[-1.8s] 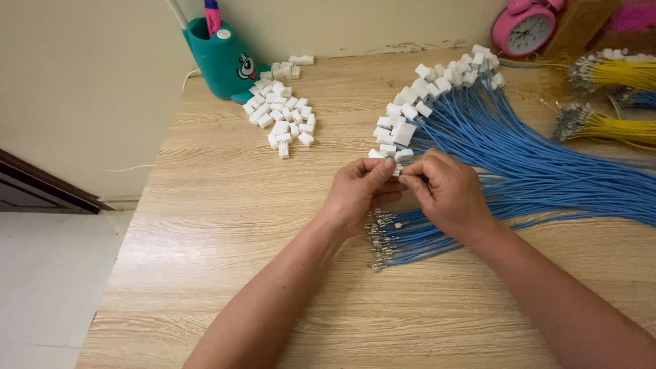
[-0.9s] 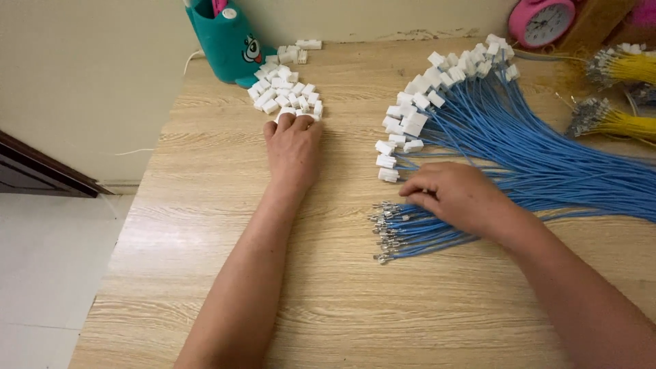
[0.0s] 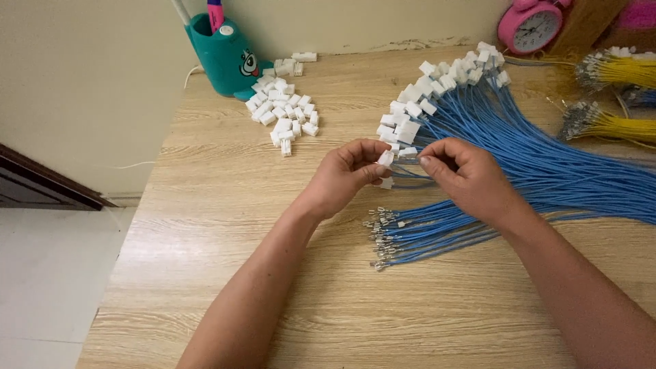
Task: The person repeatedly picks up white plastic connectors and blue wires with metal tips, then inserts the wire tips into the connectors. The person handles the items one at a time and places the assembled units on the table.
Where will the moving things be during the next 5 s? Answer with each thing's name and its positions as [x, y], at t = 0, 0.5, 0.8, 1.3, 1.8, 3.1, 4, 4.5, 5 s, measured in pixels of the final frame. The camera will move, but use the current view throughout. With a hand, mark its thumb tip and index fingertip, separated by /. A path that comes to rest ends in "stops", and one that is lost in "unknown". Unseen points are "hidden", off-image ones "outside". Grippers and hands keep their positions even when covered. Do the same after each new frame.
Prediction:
white plastic connector: [385, 158] [388, 163] [386, 162] [388, 163] [388, 162] [399, 170] [381, 159] stops
white plastic connector: hidden hidden hidden hidden hidden hidden hidden [289, 141] [356, 154]
blue wire with metal tip: [416, 159] [413, 165] [414, 165] [416, 166] [417, 165] [416, 173] [411, 154] [406, 166] [406, 166]
left hand: [384, 169]/[386, 147] [391, 176]/[391, 154] [390, 174]/[390, 152] [393, 175]/[392, 153] [395, 177]/[392, 154] [405, 176]/[401, 156] [303, 137]/[301, 123] [292, 148]/[285, 135] [361, 160]/[359, 143]
right hand: [426, 157]/[421, 162] [423, 165]/[419, 170] [423, 165]/[419, 172] [426, 155]/[423, 168] [426, 161]/[427, 174] [415, 167]/[416, 178] [420, 167]/[421, 160] [404, 211]/[407, 205] [410, 210]/[417, 210]

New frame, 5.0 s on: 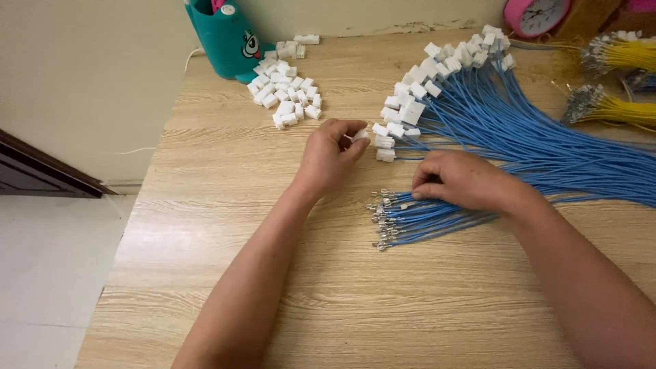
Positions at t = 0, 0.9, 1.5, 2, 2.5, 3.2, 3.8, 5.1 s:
white plastic connector: [360, 135] [390, 149] [391, 152] [397, 155] [394, 154] [396, 155] [398, 134] hidden
pile of white connectors: [286, 95] [286, 95] [286, 95] [286, 95] [286, 95] [286, 95] [286, 95] [304, 136]
blue wire with metal tip: [410, 194] [417, 148] [417, 156] [417, 156] [414, 156] [414, 157] [418, 137] hidden
left hand: [365, 142]/[363, 125] [390, 160]/[394, 136] [394, 165]/[396, 142] [400, 165]/[402, 142] [400, 160]/[400, 140] [398, 160]/[401, 143] [371, 141]/[377, 118] [341, 145]/[335, 129]
right hand: [414, 191]/[420, 192] [423, 150]/[423, 151] [421, 155]/[424, 155] [420, 156]/[421, 158] [416, 154]/[415, 161] [416, 152]/[415, 162] [423, 139]/[418, 136] [419, 174]/[416, 170]

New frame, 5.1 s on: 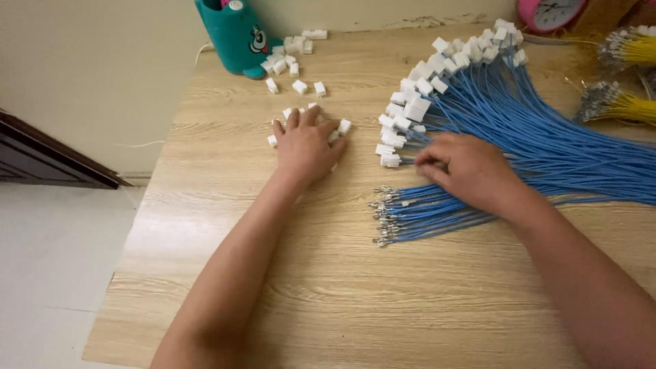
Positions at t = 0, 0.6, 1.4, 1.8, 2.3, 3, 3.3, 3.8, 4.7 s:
blue wire with metal tip: hidden [411, 192] [416, 143] [416, 142] [417, 142] [415, 149] [415, 152] [414, 159] [412, 159]
left hand: [344, 140]/[339, 125] [349, 133]/[356, 124] [393, 160]/[396, 133] [388, 147]/[393, 124] [385, 146]/[391, 133] [385, 147]/[395, 138] [385, 147]/[395, 140] [393, 152]/[398, 147] [391, 149]/[394, 147]
right hand: [422, 170]/[418, 166] [414, 192]/[422, 193] [424, 145]/[421, 149] [426, 144]/[422, 149] [426, 141]/[422, 150] [423, 151]/[421, 152] [421, 153]/[422, 153] [417, 158]/[417, 159] [415, 155]/[415, 160]

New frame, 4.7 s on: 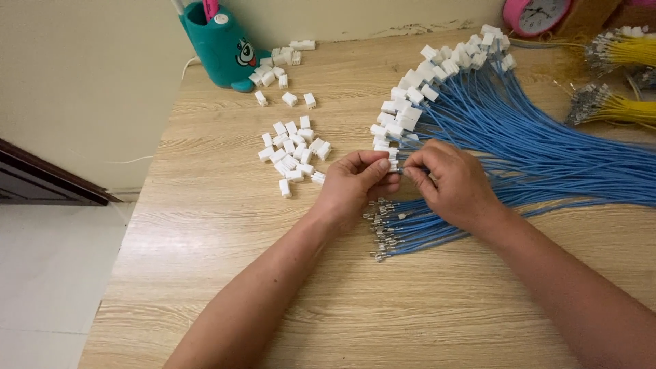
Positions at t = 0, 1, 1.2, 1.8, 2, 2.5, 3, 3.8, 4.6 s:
white plastic connector: hidden hidden hidden hidden hidden [332, 153] [366, 154] hidden [374, 157]
blue wire with metal tip: hidden hidden hidden hidden hidden [405, 205] [410, 203] [403, 201] [404, 163]
left hand: [385, 160]/[387, 158] [392, 165]/[392, 156] [393, 165]/[393, 157] [332, 158]/[323, 140] [328, 156]/[323, 142] [349, 151]/[348, 139] [368, 159]/[372, 143] [380, 197]/[376, 195] [371, 156]/[373, 138]
right hand: [410, 167]/[410, 171] [404, 168]/[403, 176] [407, 162]/[404, 172] [410, 174]/[407, 169] [406, 193]/[403, 195] [406, 207]/[414, 207] [412, 198]/[419, 201] [407, 199]/[412, 198] [408, 162]/[405, 159]

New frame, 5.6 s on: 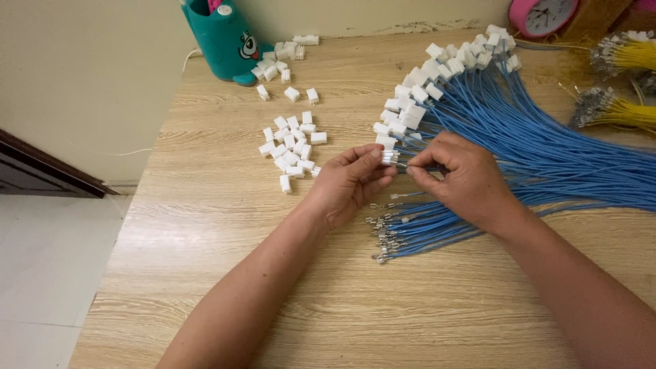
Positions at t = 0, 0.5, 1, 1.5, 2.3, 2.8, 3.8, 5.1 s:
white plastic connector: hidden hidden hidden hidden hidden [321, 174] [375, 156] [390, 161]
left hand: [377, 152]/[382, 150] [382, 155]/[380, 153] [382, 154]/[381, 155] [389, 160]/[387, 159] [392, 158]/[386, 153] [301, 171]/[308, 157] [375, 161]/[378, 143] [379, 158]/[382, 154]

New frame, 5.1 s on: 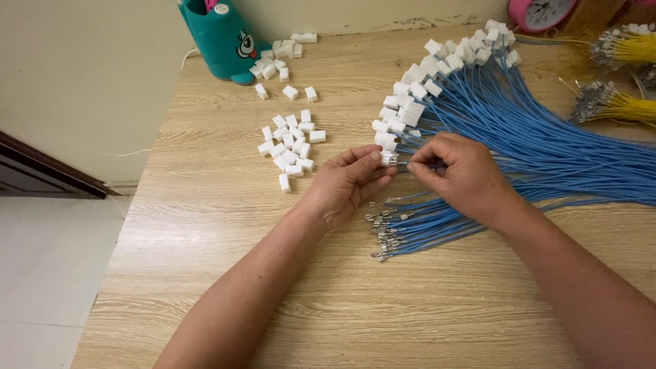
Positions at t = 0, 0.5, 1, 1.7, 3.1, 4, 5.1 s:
white plastic connector: [388, 158] [392, 164] [391, 163] [386, 142] [387, 142] hidden hidden
white plastic connector: [318, 135] [318, 135] [318, 135] hidden [367, 141] [383, 152] [388, 161]
blue wire with metal tip: [406, 163] [406, 169] [404, 169] [409, 145] hidden hidden hidden
left hand: [377, 154]/[380, 151] [385, 162]/[383, 159] [388, 162]/[383, 158] [354, 139]/[355, 124] [363, 134]/[367, 114] [374, 150]/[385, 139] [392, 168]/[390, 153]
right hand: [413, 164]/[416, 166] [408, 168]/[410, 171] [404, 167]/[407, 170] [417, 150]/[412, 143] [418, 159]/[414, 159] [413, 160]/[412, 167] [408, 164]/[409, 169]

